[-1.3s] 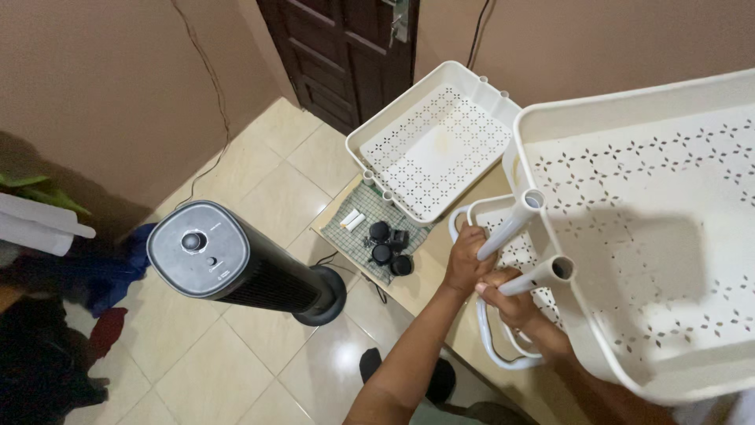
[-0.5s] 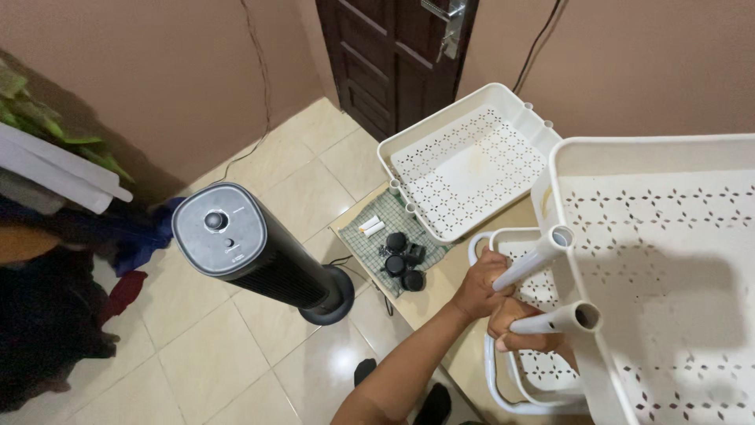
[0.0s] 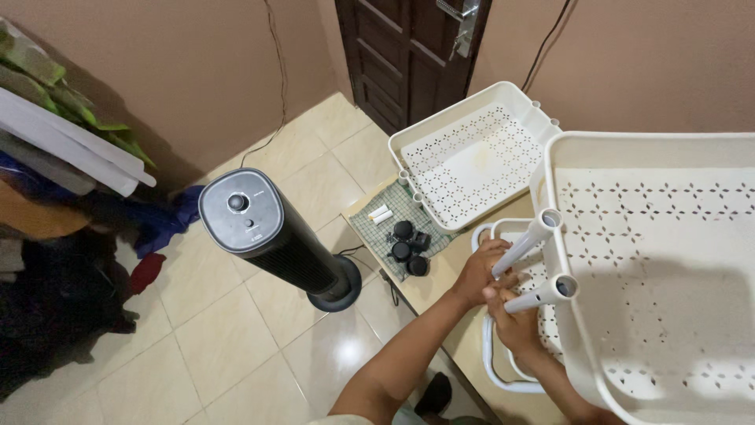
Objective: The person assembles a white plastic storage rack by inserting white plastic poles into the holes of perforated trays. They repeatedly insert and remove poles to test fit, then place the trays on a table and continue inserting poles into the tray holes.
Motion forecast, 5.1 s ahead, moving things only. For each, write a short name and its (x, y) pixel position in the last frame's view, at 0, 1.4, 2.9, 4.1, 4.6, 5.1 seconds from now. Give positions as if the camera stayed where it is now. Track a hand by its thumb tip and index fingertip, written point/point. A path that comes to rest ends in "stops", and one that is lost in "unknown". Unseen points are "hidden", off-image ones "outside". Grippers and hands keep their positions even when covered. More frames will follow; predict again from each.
partly assembled white plastic tray rack: (678, 266) (702, 267) (714, 260) (724, 273) (724, 309) (715, 308)
left hand: (515, 278)/(511, 270) (511, 276)/(515, 262) (508, 277)/(512, 282) (533, 257)/(543, 251) (540, 299)/(546, 293) (530, 315)/(531, 318)
right hand: (489, 293)/(487, 303) (501, 321)/(524, 292) (585, 365)/(651, 348) (613, 404)/outside (531, 333)/(551, 332) (531, 328)/(525, 345)

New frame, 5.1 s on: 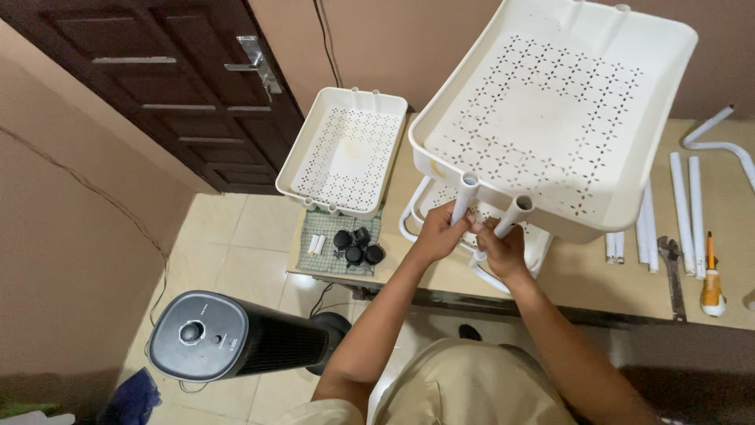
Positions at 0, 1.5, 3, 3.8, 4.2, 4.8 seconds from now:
left hand: (469, 219)/(472, 220) (477, 225)/(473, 236) (449, 162)/(445, 139) (475, 221)/(477, 204) (485, 217)/(481, 234) (485, 219)/(485, 231)
right hand: (477, 226)/(484, 241) (483, 237)/(494, 254) (504, 219)/(505, 229) (481, 243)/(490, 245) (485, 242)/(490, 248) (485, 247)/(490, 259)

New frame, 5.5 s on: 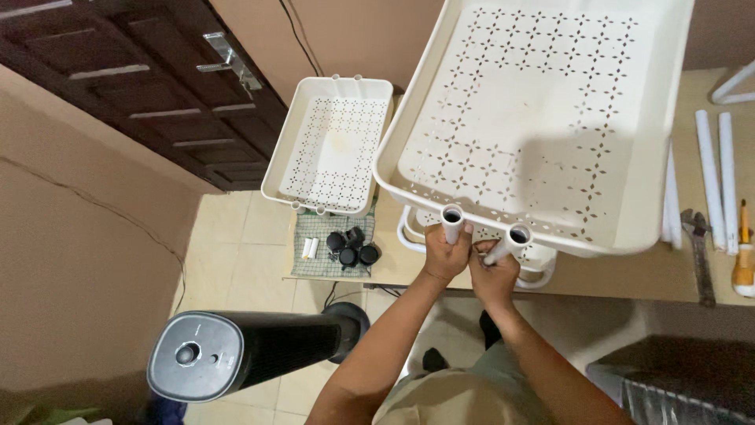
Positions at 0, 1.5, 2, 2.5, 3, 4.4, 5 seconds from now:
partly assembled white plastic tray rack: (525, 124) (521, 119) (508, 121) (526, 113) (527, 114) (474, 128) (492, 114)
left hand: (470, 224)/(463, 240) (469, 229)/(468, 243) (463, 231)/(461, 244) (475, 231)/(466, 248) (478, 230)/(470, 245) (439, 213)/(445, 220) (447, 215)/(447, 222)
right hand: (471, 246)/(475, 253) (479, 249)/(482, 263) (473, 272)/(488, 274) (539, 283)/(539, 255) (558, 317)/(555, 305) (572, 329)/(567, 324) (556, 324)/(551, 320)

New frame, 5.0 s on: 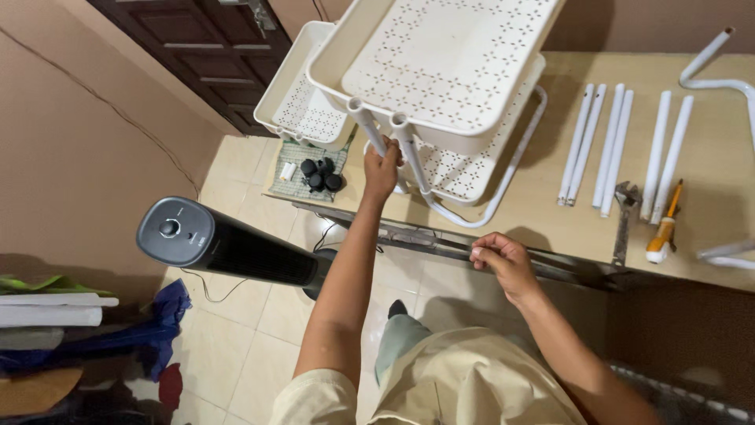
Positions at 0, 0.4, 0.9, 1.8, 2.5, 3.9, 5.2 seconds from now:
partly assembled white plastic tray rack: (439, 50) (455, 36) (453, 49) (436, 48) (451, 37) (456, 48) (416, 25)
left hand: (395, 144)/(396, 151) (403, 153)/(401, 163) (392, 176)/(392, 155) (340, 89)/(370, 81) (346, 87)/(368, 77) (334, 77)/(354, 65) (313, 59)/(314, 79)
right hand: (477, 250)/(475, 247) (428, 220)/(427, 216) (383, 194)/(399, 170) (376, 144)/(380, 139) (375, 147)/(377, 147) (373, 146)/(382, 155) (464, 123)/(472, 150)

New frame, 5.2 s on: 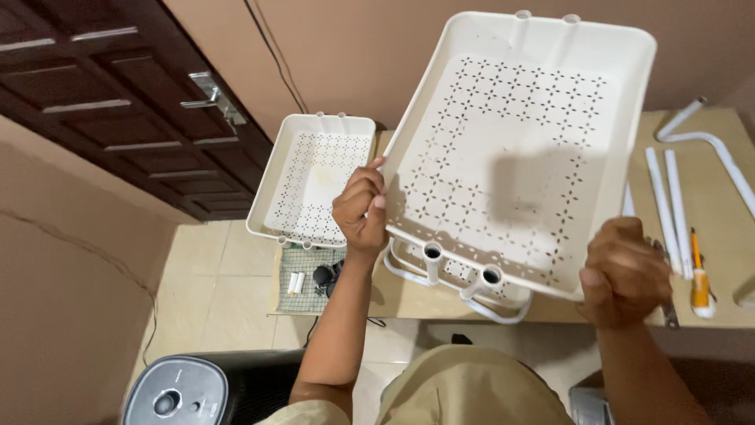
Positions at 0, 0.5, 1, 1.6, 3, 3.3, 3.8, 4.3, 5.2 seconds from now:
partly assembled white plastic tray rack: (510, 159) (516, 160) (519, 163) (520, 162) (525, 156) (524, 143) (526, 148) (523, 146) (526, 134)
left hand: (383, 195)/(376, 210) (381, 194)/(379, 210) (379, 198)/(377, 213) (368, 205)/(381, 218) (492, 276)/(429, 263) (487, 275)/(429, 263) (491, 272)/(429, 257) stops
right hand: (586, 264)/(586, 283) (589, 266)/(593, 296) (590, 279)/(601, 296) (590, 269)/(598, 293) (590, 259)/(599, 282) (600, 254)/(613, 278) (588, 269)/(608, 282) (602, 233)/(620, 263) (601, 234)/(620, 259)

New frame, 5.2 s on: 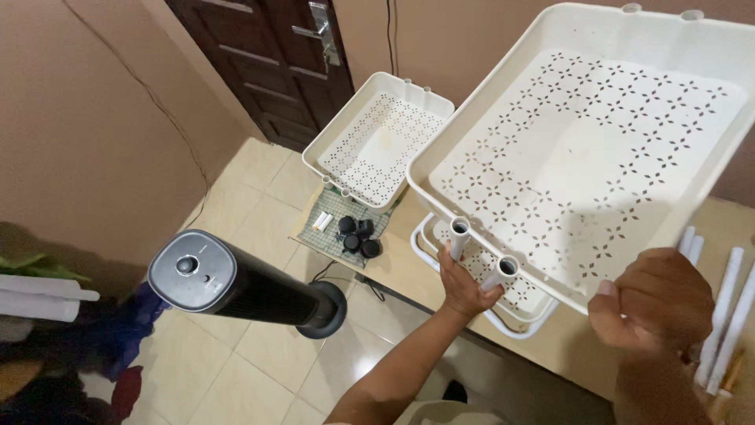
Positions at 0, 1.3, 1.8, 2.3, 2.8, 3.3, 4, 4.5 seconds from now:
partly assembled white plastic tray rack: (584, 159) (592, 180) (578, 171) (601, 178) (581, 168) (580, 173) (594, 170) (591, 161)
right hand: (609, 274)/(618, 305) (568, 287)/(577, 276) (408, 180)/(431, 170) (415, 177)/(432, 177) (418, 180)/(424, 162) (606, 313)/(605, 291) (631, 309)/(625, 313) (623, 281)/(638, 306)

